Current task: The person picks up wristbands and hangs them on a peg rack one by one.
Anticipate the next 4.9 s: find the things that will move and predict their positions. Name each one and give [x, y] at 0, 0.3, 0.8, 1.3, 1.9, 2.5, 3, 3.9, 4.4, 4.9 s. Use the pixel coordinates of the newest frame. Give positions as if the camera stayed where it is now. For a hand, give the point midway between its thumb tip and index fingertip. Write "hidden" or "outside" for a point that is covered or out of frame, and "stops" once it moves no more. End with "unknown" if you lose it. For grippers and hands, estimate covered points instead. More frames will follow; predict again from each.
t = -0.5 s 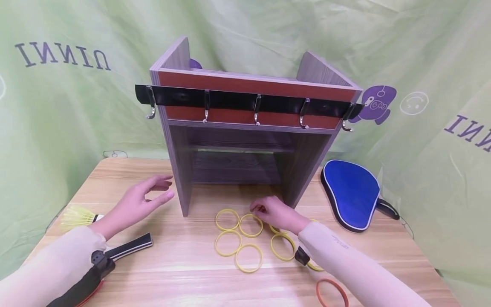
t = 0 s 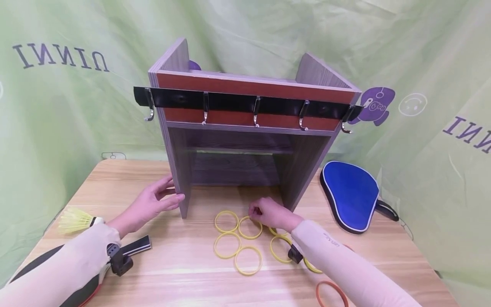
yellow wristband: [250, 227] [252, 228] [230, 219] [173, 183] [153, 129] stops
yellow wristband: [226, 222] [226, 222] [226, 222] [226, 222] [226, 222] [226, 222] [226, 222] [227, 220] [226, 214] [214, 205]
right hand: [252, 219] [255, 217] [238, 211] [191, 180] [172, 143] [175, 152] [210, 181] [235, 215] [234, 211] [225, 203]

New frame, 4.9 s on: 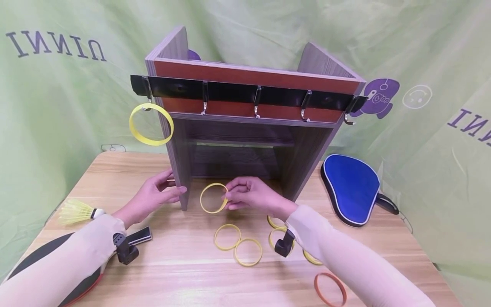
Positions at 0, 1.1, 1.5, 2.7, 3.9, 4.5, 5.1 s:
yellow wristband: [214, 198] [205, 129] stops
yellow wristband: [227, 237] [227, 237] [227, 237] [227, 237] [227, 236] [225, 228] [225, 212]
right hand: [225, 196] [221, 141] [222, 140] [221, 169] [234, 227] [233, 222] [237, 210]

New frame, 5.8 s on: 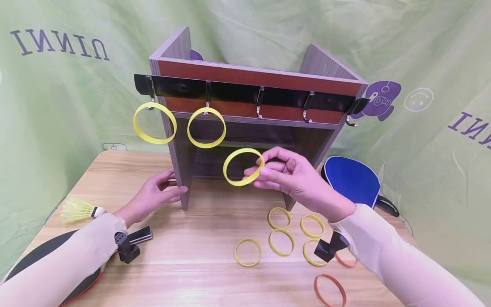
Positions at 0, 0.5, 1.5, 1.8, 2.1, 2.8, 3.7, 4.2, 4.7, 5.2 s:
yellow wristband: [244, 167] [257, 134] stops
yellow wristband: [248, 252] [248, 252] [248, 252] [248, 252] [248, 252] [248, 252] [242, 248] [251, 222] [278, 177] [305, 134]
right hand: [260, 171] [272, 145] [270, 147] [262, 168] [252, 203] [248, 242] [249, 241] [263, 219] [293, 181] [317, 146]

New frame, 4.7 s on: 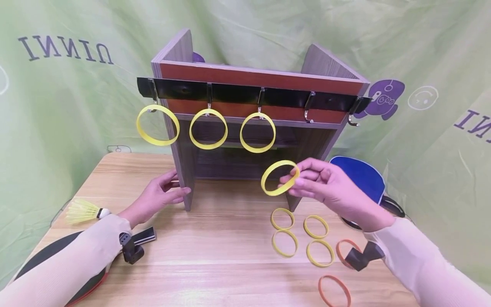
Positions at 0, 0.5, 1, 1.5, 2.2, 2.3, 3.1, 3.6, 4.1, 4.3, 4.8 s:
yellow wristband: [280, 177] [307, 134] [301, 134] stops
yellow wristband: [285, 243] [285, 243] [285, 243] [285, 243] [285, 243] [285, 243] [284, 244] [280, 248] [289, 231] [295, 217] [328, 167]
right hand: [295, 182] [318, 146] [312, 146] [303, 154] [292, 219] [293, 224] [294, 240] [289, 240] [299, 227] [309, 214] [344, 169]

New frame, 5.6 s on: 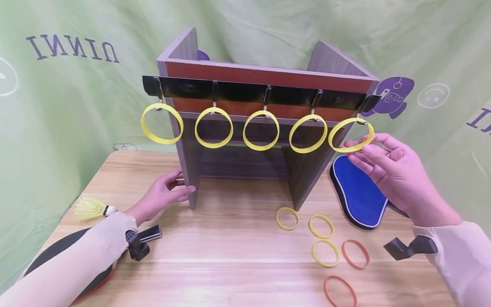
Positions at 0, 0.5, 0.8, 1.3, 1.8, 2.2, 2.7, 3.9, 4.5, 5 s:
yellow wristband: [288, 218] [288, 218] [288, 218] [288, 218] [288, 218] [288, 218] [286, 223] [221, 213] [163, 154] [155, 125]
right hand: [365, 144] [354, 152] [336, 178] [309, 214] [302, 221] [302, 222] [299, 222] [238, 205] [193, 152] [180, 134]

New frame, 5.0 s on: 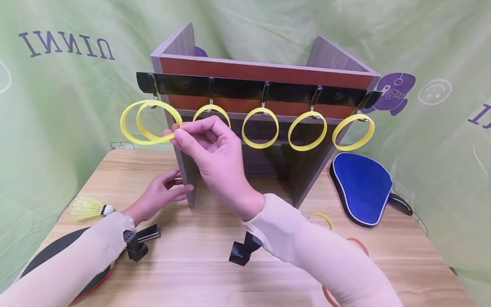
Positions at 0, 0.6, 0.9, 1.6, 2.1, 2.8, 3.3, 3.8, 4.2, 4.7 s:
right hand: [176, 133] [173, 138] [174, 141] [191, 167] [257, 201] [324, 210] [327, 219] [326, 224] [330, 221] [321, 222]

